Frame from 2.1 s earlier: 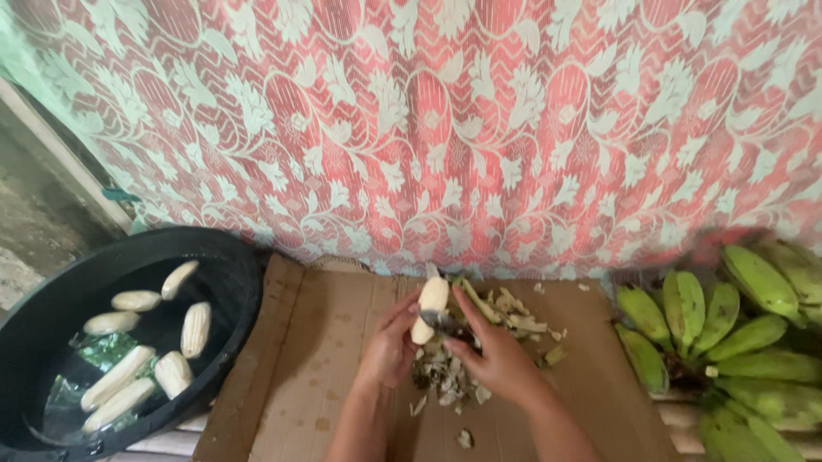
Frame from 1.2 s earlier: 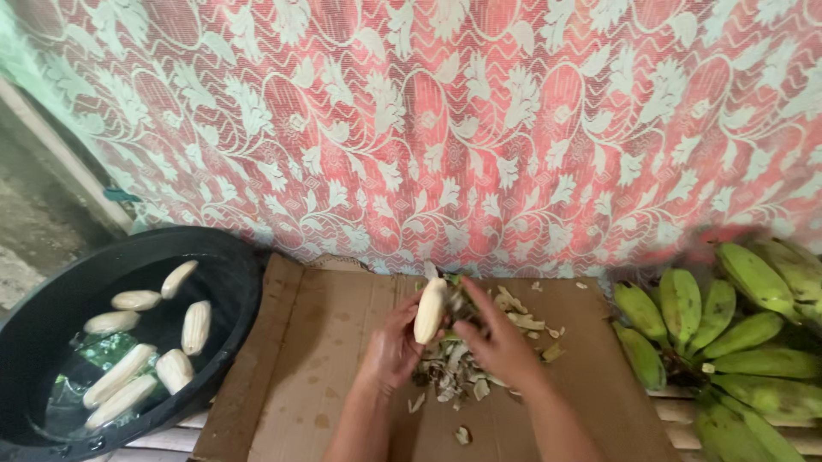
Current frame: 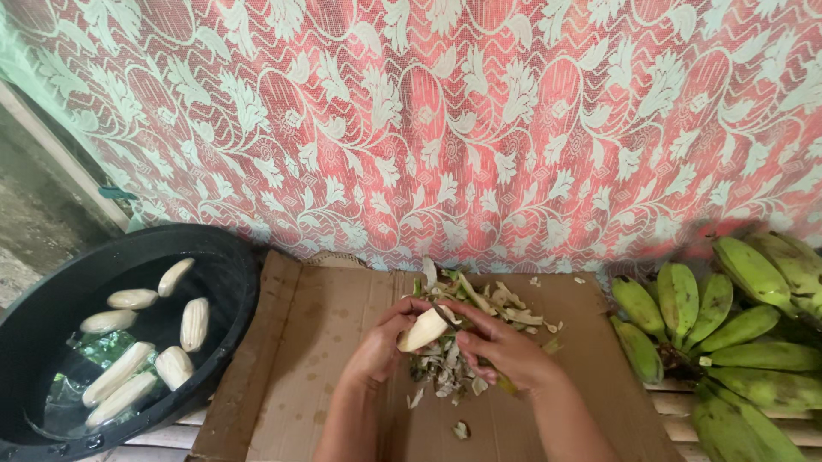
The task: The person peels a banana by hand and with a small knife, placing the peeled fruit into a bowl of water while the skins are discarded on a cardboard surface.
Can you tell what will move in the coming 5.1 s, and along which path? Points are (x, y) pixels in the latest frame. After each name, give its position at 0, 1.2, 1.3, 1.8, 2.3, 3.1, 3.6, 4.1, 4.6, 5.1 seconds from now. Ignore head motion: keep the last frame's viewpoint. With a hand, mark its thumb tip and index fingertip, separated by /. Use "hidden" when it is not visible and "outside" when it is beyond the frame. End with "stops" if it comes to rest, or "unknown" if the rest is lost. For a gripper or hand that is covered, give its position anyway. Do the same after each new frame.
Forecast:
peeled banana: (425, 329) (406, 294) (403, 293) (413, 294) (416, 293) (407, 302) (414, 303) (423, 310) (428, 312) (433, 316)
small knife with yellow-green handle: (473, 339) (444, 322) (432, 332) (439, 323) (442, 324) (425, 344) (433, 339) (451, 330) (442, 340) (451, 338)
left hand: (412, 319)/(431, 309) (392, 292)/(397, 268) (391, 294)/(392, 272) (406, 303)/(406, 286) (406, 297)/(406, 280) (393, 295)/(401, 274) (399, 294)/(411, 273) (410, 300)/(423, 276) (416, 304)/(429, 279) (422, 306)/(439, 283)
right hand: (458, 339)/(448, 305) (435, 337)/(443, 293) (419, 342)/(425, 292) (426, 330)/(439, 287) (431, 333)/(438, 286) (415, 361)/(415, 300) (425, 354)/(421, 300) (437, 336)/(451, 275) (434, 354)/(442, 288) (443, 344)/(454, 281)

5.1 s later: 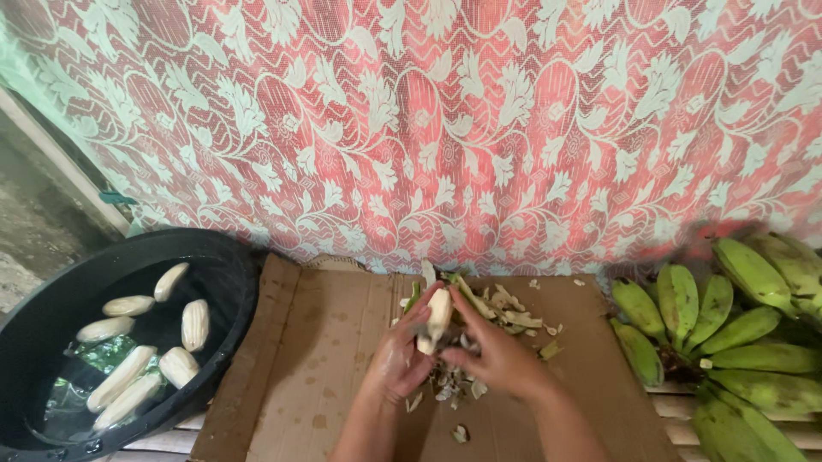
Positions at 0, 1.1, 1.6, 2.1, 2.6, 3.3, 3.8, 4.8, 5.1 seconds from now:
peeled banana: (435, 318) (426, 315) (422, 319) (419, 318) (420, 313) (434, 328) (427, 314) (425, 316) (426, 321)
small knife with yellow-green handle: (453, 340) (436, 343) (457, 320) (457, 321) (436, 344) (467, 319) (434, 341) (439, 345) (456, 323)
left hand: (425, 308)/(442, 285) (413, 307)/(433, 296) (410, 303)/(431, 301) (403, 299)/(427, 299) (406, 303)/(423, 288) (426, 314)/(441, 295) (410, 302)/(430, 297) stops
right hand: (445, 347)/(457, 283) (425, 358)/(446, 289) (440, 340)/(455, 282) (445, 325)/(470, 269) (428, 356)/(447, 287) (449, 328)/(449, 288) (426, 358)/(448, 286) (436, 355)/(456, 286) (446, 335)/(469, 276)

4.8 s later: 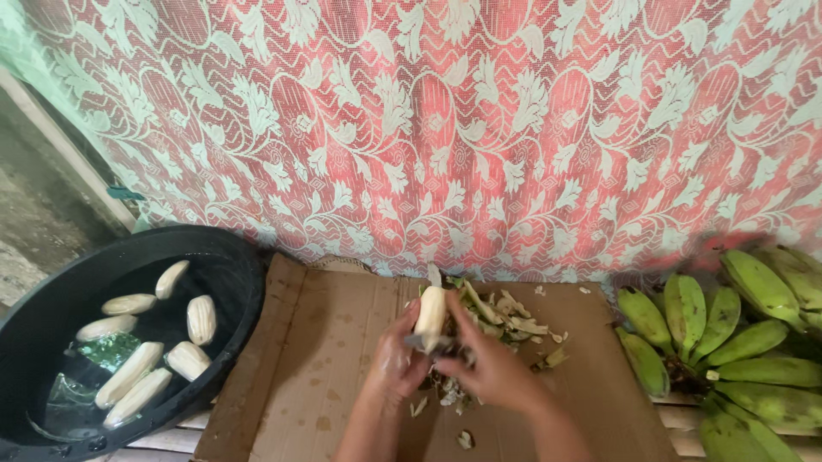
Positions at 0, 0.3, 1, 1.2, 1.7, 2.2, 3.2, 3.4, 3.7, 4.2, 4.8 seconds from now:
peeled banana: (430, 318) (432, 323) (430, 317) (429, 320) (434, 328) (433, 326) (430, 327) (430, 332) (430, 336) (426, 323) (431, 333)
small knife with yellow-green handle: (444, 348) (462, 326) (459, 338) (460, 341) (469, 333) (468, 335) (445, 352) (470, 326) (469, 330) (441, 355) (471, 324)
right hand: (442, 358)/(462, 289) (452, 337)/(476, 279) (438, 356)/(457, 287) (449, 343)/(473, 282) (449, 348)/(457, 291) (455, 341)/(453, 293) (441, 363)/(451, 295) (456, 334)/(456, 295) (456, 342)/(453, 306) (429, 368)/(443, 296) (460, 329)/(463, 294)

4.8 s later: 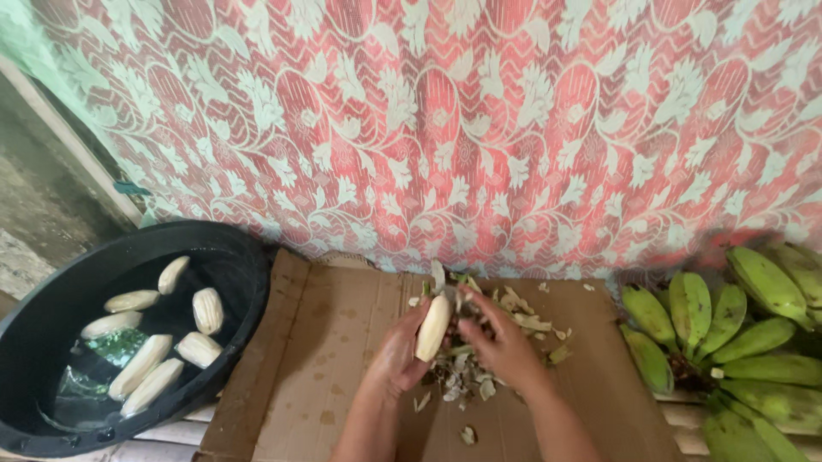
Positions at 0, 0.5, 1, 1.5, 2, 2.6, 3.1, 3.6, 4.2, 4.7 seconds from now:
small knife with yellow-green handle: (474, 318) (457, 333) (462, 333) (503, 331) (469, 319) (444, 347) (473, 318) (465, 326) (471, 326) (470, 333)
left hand: (424, 296)/(445, 301) (411, 297)/(435, 296) (424, 300)/(442, 303) (412, 294)/(438, 299) (410, 296)/(432, 298) (413, 299)/(428, 293) (410, 297)/(427, 294) (411, 297)/(432, 295) (428, 307)/(443, 299) (426, 307)/(442, 298)
right hand: (463, 324)/(466, 288) (437, 346)/(455, 285) (447, 346)/(451, 292) (497, 302)/(484, 282) (453, 323)/(476, 269) (429, 364)/(443, 293) (459, 326)/(488, 271) (452, 332)/(474, 276) (459, 336)/(457, 298) (463, 336)/(461, 291)

